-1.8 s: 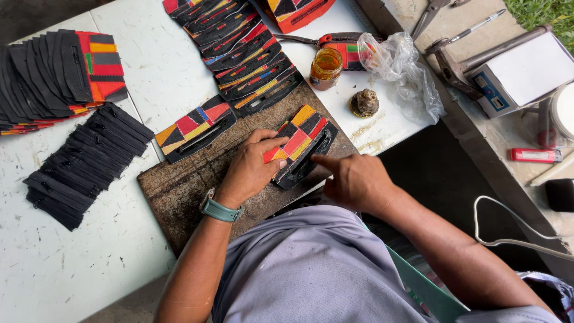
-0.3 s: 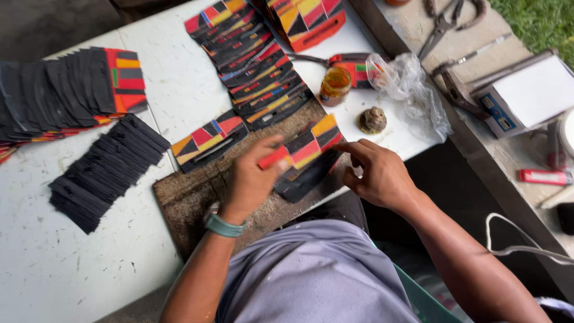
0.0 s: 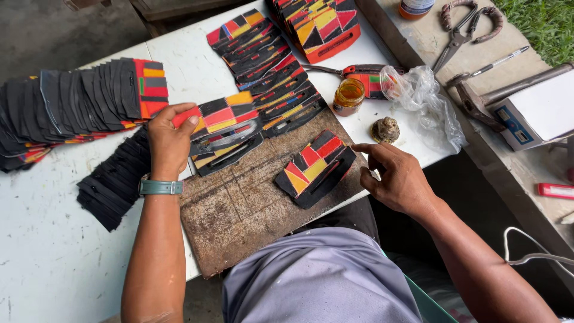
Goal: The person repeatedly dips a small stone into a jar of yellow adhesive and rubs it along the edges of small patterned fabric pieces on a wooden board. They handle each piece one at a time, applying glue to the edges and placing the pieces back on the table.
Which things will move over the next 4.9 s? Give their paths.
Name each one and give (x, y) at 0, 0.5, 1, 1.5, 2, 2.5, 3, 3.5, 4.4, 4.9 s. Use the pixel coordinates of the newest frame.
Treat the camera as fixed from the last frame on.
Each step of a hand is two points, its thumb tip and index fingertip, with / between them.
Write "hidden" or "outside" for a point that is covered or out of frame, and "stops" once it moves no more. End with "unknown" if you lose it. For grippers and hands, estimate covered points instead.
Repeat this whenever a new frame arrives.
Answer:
red, yellow and black patchwork fabric piece: (314, 168) (314, 168) (329, 148) (348, 143) (347, 156) (339, 158) (355, 146) (349, 148) (329, 153) (327, 155)
left hand: (199, 118)/(195, 105) (203, 121)/(196, 112) (303, 168)/(290, 150) (309, 167)/(300, 142) (309, 170)/(310, 151) (308, 172)/(309, 153) (311, 169)/(311, 149) (308, 170)/(310, 151) (303, 168)/(306, 151) (303, 170)/(306, 152)
right hand: (364, 174)/(353, 147) (375, 133)/(369, 105) (373, 96)/(348, 89) (392, 101)/(362, 87) (369, 213)/(348, 150) (347, 214)/(334, 162) (370, 93)/(363, 81) (357, 103)/(360, 76) (337, 221)/(319, 169) (334, 216)/(311, 184)

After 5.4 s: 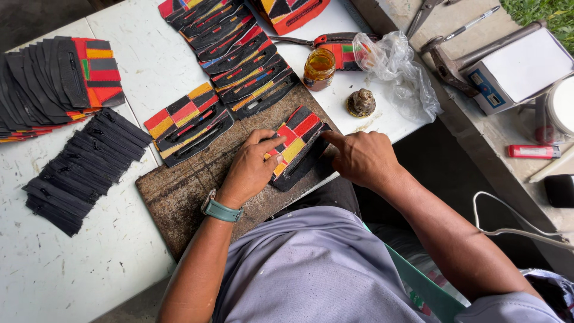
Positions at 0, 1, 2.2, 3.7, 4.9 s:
right hand: (338, 160)/(325, 132) (330, 95)/(326, 70) (349, 188)/(332, 133) (316, 204)/(291, 175) (332, 174)/(317, 150)

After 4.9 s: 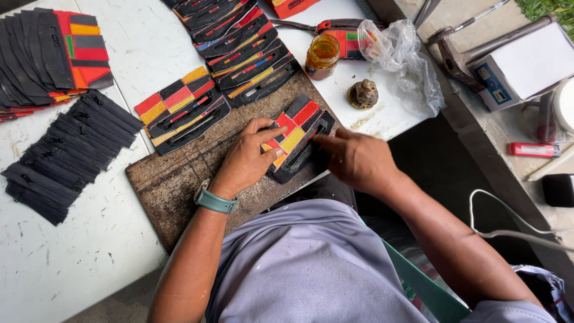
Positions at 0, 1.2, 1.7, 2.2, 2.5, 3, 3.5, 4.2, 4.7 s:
red, yellow and black patchwork fabric piece: (297, 136) (293, 135) (177, 82) (178, 89) (172, 84) stops
left hand: (281, 153)/(282, 130) (280, 153)/(282, 128) (146, 83)/(136, 67) (158, 85)/(146, 75) (216, 107)/(204, 92) (283, 141)/(267, 117) (278, 148)/(279, 128) stops
right hand: (330, 163)/(315, 139) (310, 177)/(296, 168) (332, 160)/(316, 143) (351, 94)/(336, 68) (349, 57)/(323, 48) (362, 55)/(331, 46) (343, 173)/(321, 117) (323, 180)/(302, 128) (335, 84)/(334, 58)

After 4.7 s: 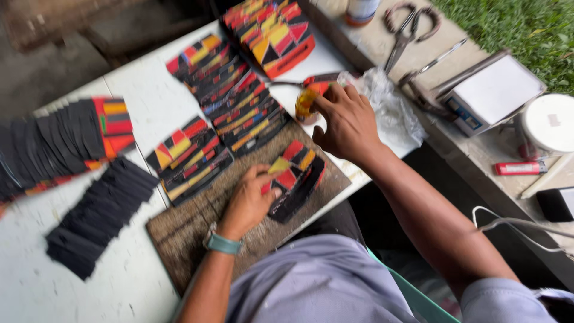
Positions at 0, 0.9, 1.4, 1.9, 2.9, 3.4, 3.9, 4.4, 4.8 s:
right hand: (322, 133)/(318, 112) (335, 176)/(319, 123) (322, 223)/(305, 169) (312, 240)/(287, 195) (329, 190)/(315, 160) (327, 178)/(318, 161) (337, 138)/(330, 130) (324, 128)/(319, 113) (338, 136)/(318, 117)

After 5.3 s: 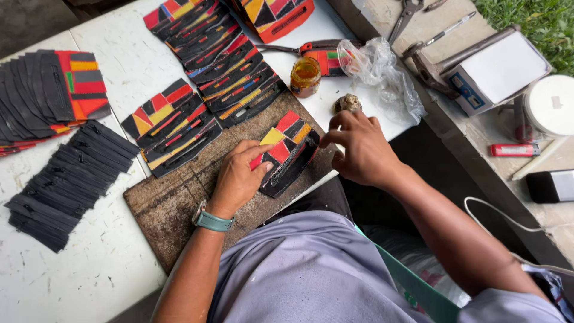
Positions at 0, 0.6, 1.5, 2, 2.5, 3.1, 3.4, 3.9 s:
red, yellow and black patchwork fabric piece: (285, 153) (284, 152) (285, 153) (299, 154) (294, 150) (285, 151) stops
left hand: (271, 166)/(270, 146) (270, 165)/(270, 145) (271, 166)/(271, 146) (283, 164)/(282, 144) (274, 168)/(275, 147) stops
right hand: (341, 160)/(321, 144) (322, 203)/(304, 149) (309, 216)/(285, 179) (324, 81)/(321, 66) (327, 139)/(313, 93) (315, 214)/(296, 165) (313, 221)/(288, 174) (302, 196)/(281, 177)

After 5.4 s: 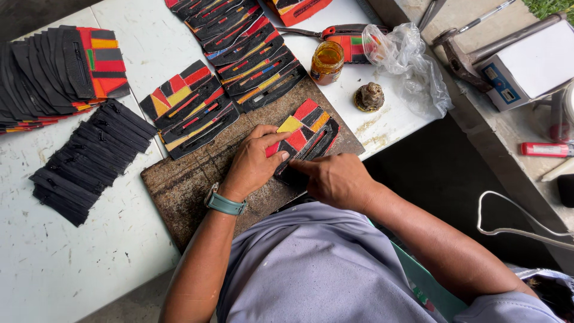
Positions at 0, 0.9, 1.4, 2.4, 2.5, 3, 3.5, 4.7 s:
red, yellow and black patchwork fabric piece: (302, 139) (168, 67) (187, 69) stops
black patchwork fabric piece with yellow stripe: hidden (296, 143) (296, 143) (307, 146) (309, 145) (311, 143) (306, 135) (303, 135)
left hand: (287, 156)/(288, 135) (152, 73)/(145, 61) (181, 85)/(164, 70) (298, 155)/(293, 127) (296, 160)/(295, 134) (300, 156)/(297, 131) (290, 149)/(291, 127) (285, 152)/(290, 129)
right hand: (312, 184)/(292, 163) (323, 145)/(316, 127) (356, 66)/(328, 57) (351, 69)/(335, 66) (354, 64)/(332, 62) (368, 59)/(338, 53) (350, 138)/(332, 78) (322, 203)/(298, 149)

